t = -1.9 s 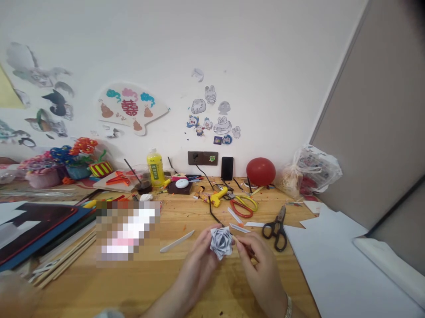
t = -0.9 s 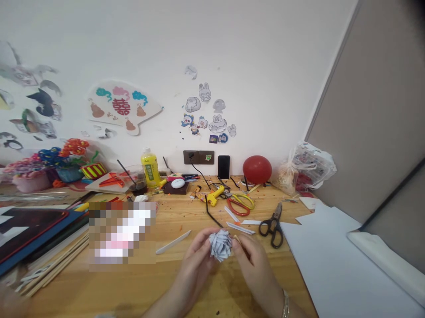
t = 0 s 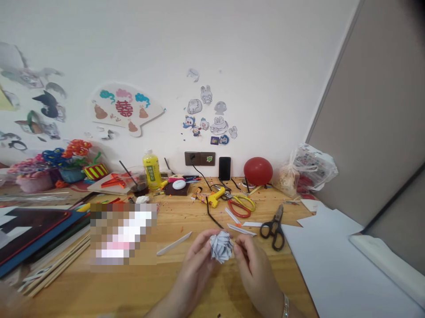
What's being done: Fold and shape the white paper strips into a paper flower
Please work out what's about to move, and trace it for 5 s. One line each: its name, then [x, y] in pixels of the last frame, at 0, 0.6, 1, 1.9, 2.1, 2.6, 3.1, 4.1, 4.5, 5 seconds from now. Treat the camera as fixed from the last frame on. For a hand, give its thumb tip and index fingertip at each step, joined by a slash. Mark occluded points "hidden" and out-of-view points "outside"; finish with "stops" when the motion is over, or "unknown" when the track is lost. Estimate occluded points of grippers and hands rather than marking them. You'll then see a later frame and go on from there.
right hand: [236, 245]/[231, 248] [234, 245]/[235, 254] [234, 244]/[234, 258] [236, 245]/[234, 250] [235, 246]/[236, 255] [233, 241]/[243, 257] [233, 240]/[239, 256] [235, 246]/[232, 251] [242, 240]/[238, 243] [236, 249]/[229, 249]

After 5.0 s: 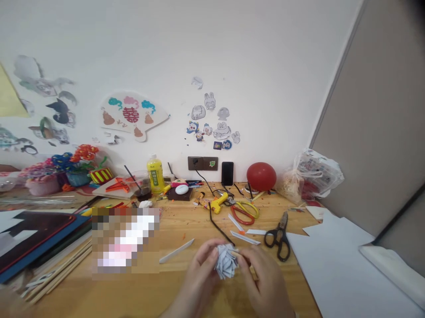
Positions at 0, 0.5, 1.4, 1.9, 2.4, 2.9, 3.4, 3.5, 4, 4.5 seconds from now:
right hand: [241, 261]/[234, 261] [239, 260]/[237, 270] [238, 258]/[240, 261] [243, 267]/[234, 263] [243, 266]/[235, 258] [243, 267]/[235, 262] [243, 263]/[237, 264] [243, 263]/[237, 264] [241, 256]/[237, 262] [239, 264]/[235, 267]

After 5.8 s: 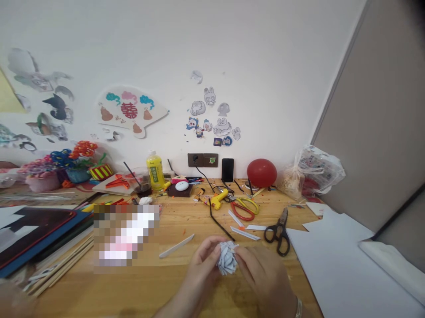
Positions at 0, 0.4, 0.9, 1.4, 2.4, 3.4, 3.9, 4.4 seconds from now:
white paper flower: [228, 258] [227, 258] [228, 259] [226, 256] [229, 259] [222, 265] [226, 269] [225, 273]
thin wooden stick: [236, 252] [236, 252] [239, 251] [237, 253] [237, 251] [241, 245] [238, 255] [241, 260]
left hand: [224, 246]/[225, 244] [224, 246]/[226, 242] [224, 246]/[226, 243] [222, 244]/[225, 241] [226, 248]/[228, 245] [216, 242]/[225, 248] [220, 242]/[229, 255] unknown
right hand: [241, 256]/[235, 256] [241, 258]/[235, 253] [238, 253]/[233, 258] [241, 257]/[235, 256] [239, 254]/[240, 266] [241, 244]/[238, 245] [238, 254]/[235, 260] [231, 262]/[235, 266]

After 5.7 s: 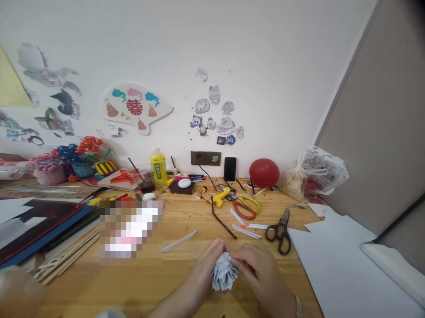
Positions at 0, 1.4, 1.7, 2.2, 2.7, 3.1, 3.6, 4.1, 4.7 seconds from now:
left hand: [226, 241]/[229, 257] [222, 239]/[228, 252] [224, 241]/[229, 254] [223, 241]/[228, 252] [224, 242]/[228, 254] [225, 243]/[229, 255] [220, 238]/[226, 249] stops
right hand: [233, 258]/[227, 262] [234, 262]/[231, 260] [236, 259]/[236, 266] [234, 260]/[234, 264] [237, 259]/[236, 266] [238, 256]/[233, 264] [240, 256]/[236, 262] [234, 261]/[234, 265] [235, 260]/[233, 262]

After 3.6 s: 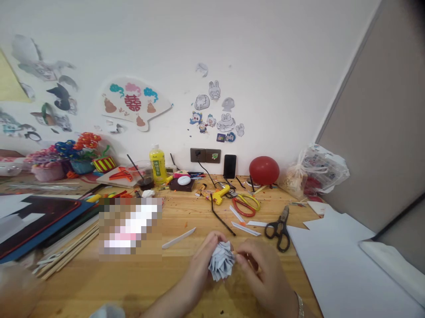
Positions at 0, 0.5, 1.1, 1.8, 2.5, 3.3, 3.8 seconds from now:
thin wooden stick: [239, 255] [238, 258] [231, 253] [233, 253] [232, 252] [230, 255] [229, 259]
right hand: [238, 253]/[234, 259] [233, 258]/[232, 262] [233, 257]/[231, 259] [236, 257]/[231, 264] [237, 257]/[228, 259] [235, 262]/[228, 258] [232, 265]/[226, 266]

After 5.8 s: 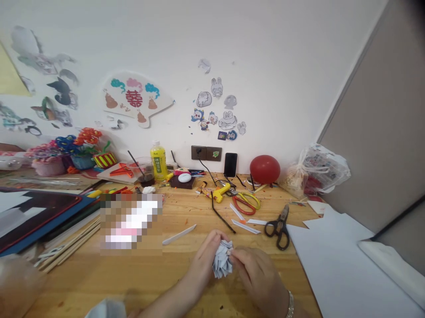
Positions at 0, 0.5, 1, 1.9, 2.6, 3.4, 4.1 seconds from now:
white paper flower: [223, 260] [223, 260] [221, 253] [220, 249] [221, 250] [226, 261] [226, 263]
thin wooden stick: [230, 252] [232, 253] [252, 239] [235, 250] [239, 245] [237, 248] [234, 250]
left hand: [219, 234]/[226, 244] [220, 235]/[227, 245] [218, 230]/[224, 239] [217, 230]/[221, 233] [220, 230]/[224, 235] [228, 238]/[234, 248] [229, 242]/[233, 253]
right hand: [237, 260]/[229, 257] [233, 252]/[229, 262] [250, 232]/[244, 234] [234, 250]/[228, 249] [235, 243]/[233, 241] [231, 249]/[228, 250] [232, 250]/[228, 253]

